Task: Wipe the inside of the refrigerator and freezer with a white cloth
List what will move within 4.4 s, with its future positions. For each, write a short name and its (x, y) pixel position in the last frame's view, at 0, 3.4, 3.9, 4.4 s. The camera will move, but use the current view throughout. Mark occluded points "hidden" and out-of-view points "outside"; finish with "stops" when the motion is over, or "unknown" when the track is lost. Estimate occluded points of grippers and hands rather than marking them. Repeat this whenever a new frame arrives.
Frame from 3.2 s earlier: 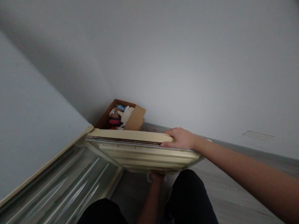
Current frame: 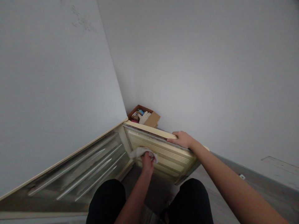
cream ribbed freezer door: (161, 152) (154, 142) (158, 148) (162, 153)

